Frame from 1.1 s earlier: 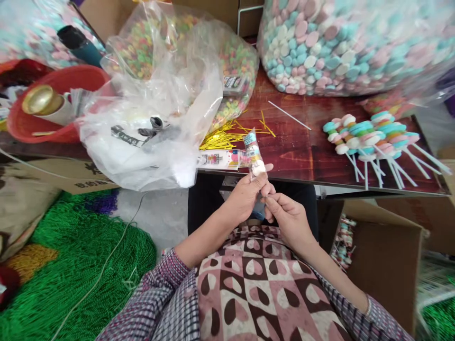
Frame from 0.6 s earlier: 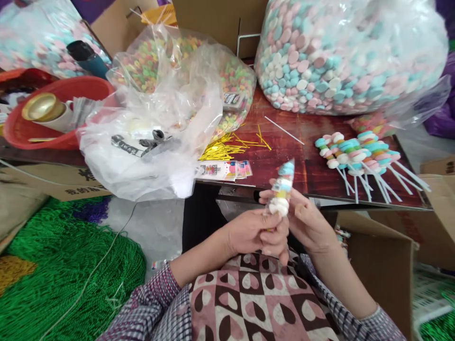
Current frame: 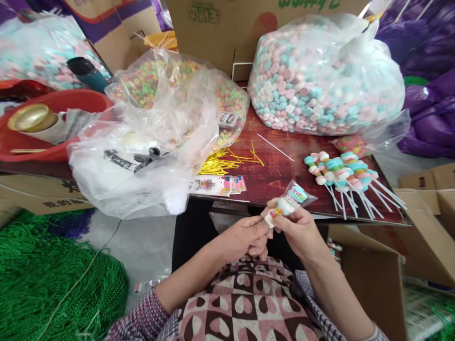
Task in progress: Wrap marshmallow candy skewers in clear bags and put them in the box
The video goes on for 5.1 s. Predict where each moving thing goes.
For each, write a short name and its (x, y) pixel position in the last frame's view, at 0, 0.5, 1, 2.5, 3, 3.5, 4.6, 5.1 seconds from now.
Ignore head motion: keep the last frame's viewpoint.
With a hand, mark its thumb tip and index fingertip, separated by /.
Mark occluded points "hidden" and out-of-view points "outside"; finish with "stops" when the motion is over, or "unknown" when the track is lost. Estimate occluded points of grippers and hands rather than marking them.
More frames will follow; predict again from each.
marshmallow skewer in clear wrapper: (286, 206) (222, 175) (220, 176) (249, 181) (251, 182) (252, 183) (262, 181) (251, 228)
gold twist tie: (257, 155) (257, 155) (252, 146) (240, 195) (245, 200) (242, 200) (250, 202) (257, 200)
left hand: (271, 219)/(270, 234) (226, 191)/(230, 201) (222, 190)/(226, 200) unknown
right hand: (272, 216)/(269, 204) (261, 152)/(258, 156) (257, 152)/(258, 150) (246, 203)/(245, 197) (248, 205)/(248, 207) (249, 207)/(248, 208) (253, 202)/(253, 206) (261, 197)/(259, 200)

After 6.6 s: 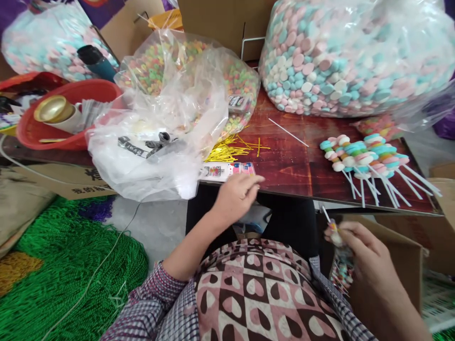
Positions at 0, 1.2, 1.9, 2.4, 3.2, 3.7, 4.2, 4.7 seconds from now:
clear printed candy bag: (222, 171) (272, 197) (277, 203) (279, 203) (244, 172) (256, 181) (262, 187) (256, 182)
pastel marshmallow skewer: hidden hidden hidden hidden (384, 157) (321, 182) (304, 197) (310, 186)
left hand: (259, 187)/(266, 183) (275, 194)/(272, 179) (274, 194)/(265, 204) (275, 193)/(268, 199) (247, 172)/(251, 186) (245, 175)/(250, 191) (245, 179)/(247, 192) (255, 189)/(257, 171)
right hand: (340, 229)/(341, 231) (279, 191)/(275, 195) (286, 194)/(286, 199) (290, 192)/(289, 208) (392, 172)/(381, 174) (358, 203)/(352, 203) (348, 213)/(341, 209) (344, 209)/(339, 209)

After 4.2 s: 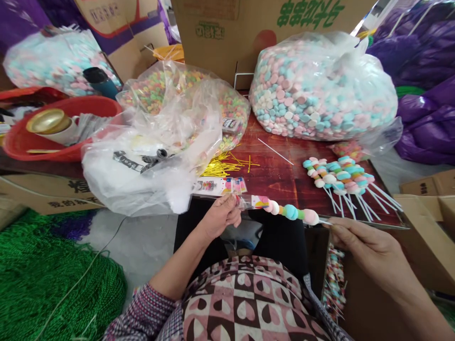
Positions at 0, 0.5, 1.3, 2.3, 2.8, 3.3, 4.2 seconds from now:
clear printed candy bag: (252, 202) (247, 197) (259, 197) (265, 208) (261, 210) (248, 197) (253, 214)
pastel marshmallow skewer: (290, 211) (295, 201) (273, 206) (292, 179) (278, 184) (293, 198) (289, 219)
left hand: (236, 194)/(238, 206) (245, 204)/(247, 186) (259, 197)/(263, 190) (250, 201)/(251, 186) (252, 204)/(248, 216) (233, 192)/(232, 207) (240, 204)/(234, 217)
right hand: (328, 227)/(322, 223) (325, 223)/(321, 223) (299, 237)/(293, 240) (287, 200)/(278, 198) (271, 200)/(274, 211) (301, 220)/(292, 219) (317, 228)/(315, 229)

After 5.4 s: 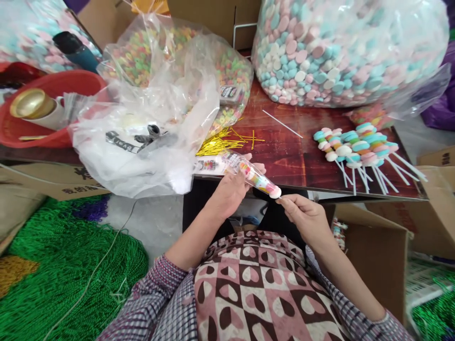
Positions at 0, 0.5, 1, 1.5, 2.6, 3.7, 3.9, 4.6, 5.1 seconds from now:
clear printed candy bag: (249, 173) (243, 167) (247, 166) (248, 162) (261, 157) (256, 162) (250, 167) stops
pastel marshmallow skewer: (261, 182) (249, 173) (248, 169) (249, 163) (261, 157) (256, 162) (250, 167) (255, 162) (253, 164)
left hand: (243, 166)/(252, 158) (252, 160)/(256, 165) (263, 173)/(265, 176) (264, 174)/(269, 181) (268, 183)/(261, 190) (268, 181)/(261, 193) (267, 186)/(259, 194) (265, 182)/(262, 190) (269, 174)/(273, 166)
right hand: (281, 199)/(278, 204) (269, 199)/(261, 200) (266, 202)/(259, 205) (267, 200)/(262, 208) (273, 196)/(263, 199) (273, 197)/(263, 197) (271, 200)/(260, 200) (276, 199)/(268, 185) (272, 202)/(265, 188)

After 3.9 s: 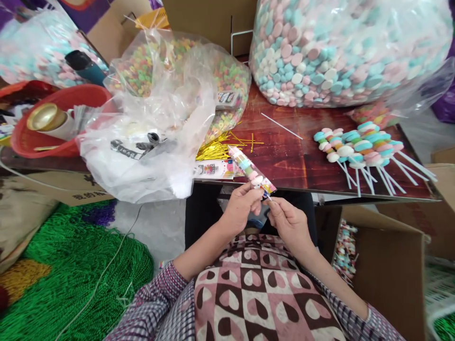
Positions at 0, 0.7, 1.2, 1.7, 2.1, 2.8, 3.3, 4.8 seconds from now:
clear printed candy bag: (250, 170) (255, 168) (252, 170) (252, 165) (287, 187) (309, 189) (284, 172) (215, 161)
pastel marshmallow skewer: (250, 170) (253, 165) (252, 168) (252, 164) (287, 187) (309, 189) (284, 172) (215, 161)
left hand: (266, 189)/(259, 198) (264, 185)/(261, 193) (267, 177)/(272, 169) (269, 181)/(267, 194) (287, 215)/(270, 231) (289, 207)/(286, 215) (264, 191)/(263, 205) (217, 172)/(224, 183)
right hand: (271, 203)/(261, 203) (276, 202)/(269, 188) (273, 205)/(265, 191) (284, 204)/(273, 199) (288, 208)/(265, 203) (297, 187)/(298, 181) (269, 184)/(271, 179) (247, 143)/(253, 146)

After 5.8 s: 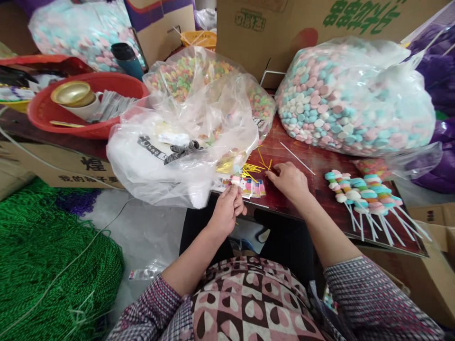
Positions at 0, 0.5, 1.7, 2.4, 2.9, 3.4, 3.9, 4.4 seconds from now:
clear printed candy bag: (237, 170) (238, 172) (242, 176) (260, 177) (291, 193) (277, 183) (287, 182) (293, 215)
pastel marshmallow skewer: (237, 170) (238, 172) (242, 176) (260, 178) (290, 193) (277, 184) (286, 183) (295, 212)
gold twist tie: (270, 165) (270, 158) (266, 172) (255, 193) (272, 214) (269, 203) (276, 203) (304, 196)
left hand: (240, 181)/(241, 191) (240, 183)/(242, 192) (245, 185)/(245, 195) (256, 190)/(255, 200) (274, 204)/(271, 226) (273, 196)/(272, 211) (279, 202)/(273, 214) (309, 227)/(306, 236)
right hand: (270, 170)/(274, 171) (274, 168)/(271, 171) (270, 167)/(269, 168) (262, 199)/(257, 201) (274, 210)/(270, 204) (275, 202)/(272, 208) (280, 205)/(278, 210) (311, 199)/(306, 206)

